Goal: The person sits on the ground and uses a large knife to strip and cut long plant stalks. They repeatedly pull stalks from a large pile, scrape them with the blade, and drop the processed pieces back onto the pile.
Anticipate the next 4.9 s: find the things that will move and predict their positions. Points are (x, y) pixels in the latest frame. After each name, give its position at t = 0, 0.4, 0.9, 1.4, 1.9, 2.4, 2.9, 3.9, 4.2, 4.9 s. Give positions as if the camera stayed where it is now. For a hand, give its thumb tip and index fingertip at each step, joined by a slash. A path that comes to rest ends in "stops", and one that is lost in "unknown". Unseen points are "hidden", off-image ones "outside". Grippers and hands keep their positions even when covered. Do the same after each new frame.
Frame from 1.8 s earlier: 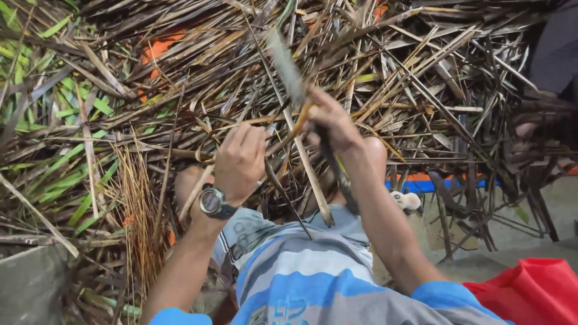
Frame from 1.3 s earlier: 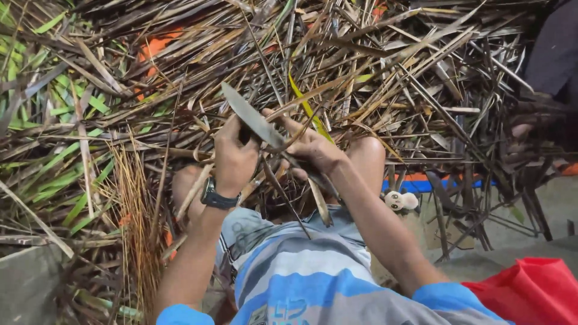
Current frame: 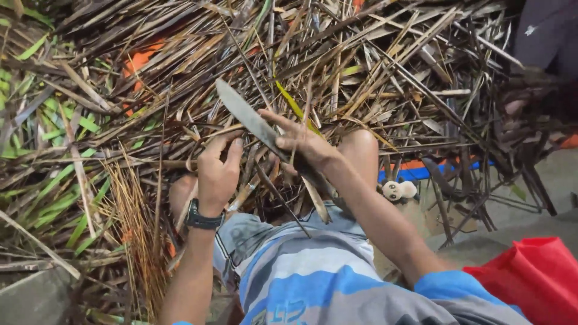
large machete knife: (283, 147) (330, 113) (324, 117) (312, 128) (370, 91) (410, 87) (298, 138) (346, 112) (366, 103) (310, 132)
brown palm leaf stalk: (257, 126) (283, 129) (285, 129) (287, 136) (293, 124) (276, 134) (270, 142) (269, 146) (249, 158) (240, 113)
left hand: (236, 142)/(241, 134) (229, 161)/(234, 154) (246, 155)/(253, 155) (244, 157)/(253, 161) (212, 184)/(220, 184) (156, 207)/(161, 204) (218, 166)/(225, 162) (184, 199)/(188, 192) (143, 218)/(143, 210) (214, 115)/(212, 110)
right hand: (276, 141)/(264, 109) (339, 99)/(320, 64) (315, 103)/(312, 67) (307, 119)/(297, 88) (365, 64)/(369, 33) (409, 43)/(414, 16) (293, 132)/(280, 104) (339, 101)/(335, 71) (363, 86)/(365, 54) (307, 124)/(295, 94)

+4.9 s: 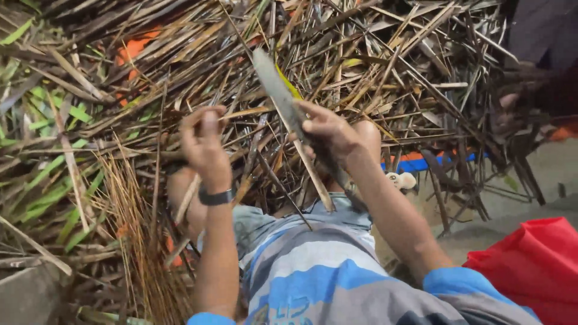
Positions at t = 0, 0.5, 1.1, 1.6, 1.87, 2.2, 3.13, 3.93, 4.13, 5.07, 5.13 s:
large machete knife: (305, 133) (285, 145) (284, 153) (308, 136) (298, 140) (346, 133) (331, 148) (324, 154) (315, 147) (280, 166) (279, 164)
brown palm leaf stalk: (237, 113) (257, 130) (253, 141) (247, 136) (232, 145) (109, 216) hidden hidden hidden hidden hidden
brown palm leaf stalk: hidden hidden hidden hidden hidden hidden (164, 56) outside outside (298, 97) (296, 93)
left hand: (210, 115)/(209, 109) (255, 131)/(249, 128) (256, 134)/(255, 135) (249, 138)/(247, 137) (242, 149)/(239, 149) (101, 217)/(99, 223) (172, 70)/(167, 67) outside/(5, 191) (62, 170)/(68, 178) (256, 166)/(266, 161) (252, 163)/(258, 161)
right hand: (303, 124)/(291, 95) (283, 134)/(271, 106) (279, 147)/(266, 118) (302, 122)/(291, 95) (289, 125)/(281, 99) (340, 111)/(337, 88) (323, 123)/(320, 110) (316, 131)/(307, 116) (308, 129)/(296, 120) (277, 154)/(278, 165) (279, 156)/(280, 166)

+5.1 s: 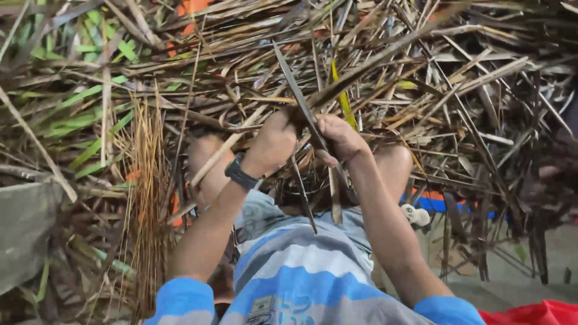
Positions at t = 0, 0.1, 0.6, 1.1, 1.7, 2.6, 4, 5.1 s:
large machete knife: (316, 135) (315, 133) (307, 131) (304, 120) (348, 111) (313, 134) (402, 118) (346, 130)
brown palm leaf stalk: (361, 70) (360, 65) (331, 63) (336, 70) (327, 86) (319, 98) (330, 103) (328, 106)
left hand: (297, 124)/(308, 124) (295, 120)/(301, 121) (280, 129)/(280, 125) (283, 120)/(282, 113) (291, 110)/(291, 113) (283, 132)/(291, 115) (229, 124)/(232, 111) (293, 121)/(304, 126)
right hand: (318, 122)/(314, 134) (319, 125)/(315, 136) (312, 120)/(298, 118) (307, 108)/(302, 96) (343, 87)/(335, 84) (310, 125)/(303, 102) (406, 95)/(408, 89) (349, 126)/(344, 88)

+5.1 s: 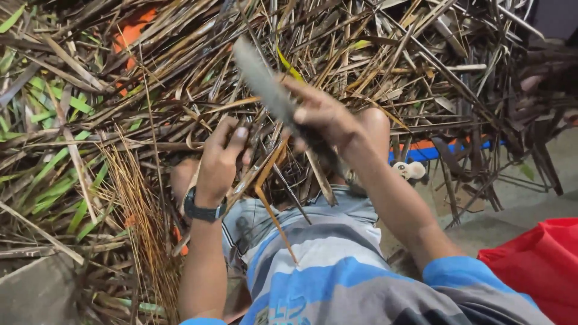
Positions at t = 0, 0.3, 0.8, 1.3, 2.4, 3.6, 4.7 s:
large machete knife: (298, 122) (283, 139) (320, 100) (297, 123) (304, 116) (331, 98) (322, 108)
brown palm leaf stalk: (271, 104) (265, 109) (281, 109) (276, 124) (275, 125) (280, 127) (275, 130)
left hand: (241, 131)/(255, 131) (243, 134)/(254, 125) (239, 151)/(251, 153) (219, 156)/(245, 151) (232, 161)/(242, 156) (225, 177)/(238, 179) (220, 183)/(225, 176)
right hand: (297, 118)/(282, 80) (284, 136)/(263, 104) (314, 94)/(299, 53) (295, 121)/(275, 87) (306, 115)/(291, 78) (326, 98)/(313, 56) (323, 105)/(304, 61)

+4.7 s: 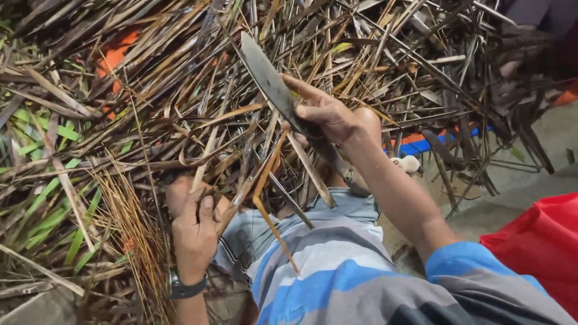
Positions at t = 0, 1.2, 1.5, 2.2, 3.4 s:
large machete knife: (300, 119) (302, 134) (309, 120) (327, 107) (267, 143)
brown palm leaf stalk: (257, 144) (251, 133) (254, 138) (271, 139) (243, 151)
left hand: (208, 203)/(213, 194) (231, 144)/(237, 137) (210, 177)/(215, 175) (212, 197)/(219, 194) (223, 179)/(233, 177)
right hand: (299, 116)/(278, 76) (298, 123)/(324, 116) (305, 99)/(294, 98) (316, 92)/(314, 47) (267, 142)/(249, 115)

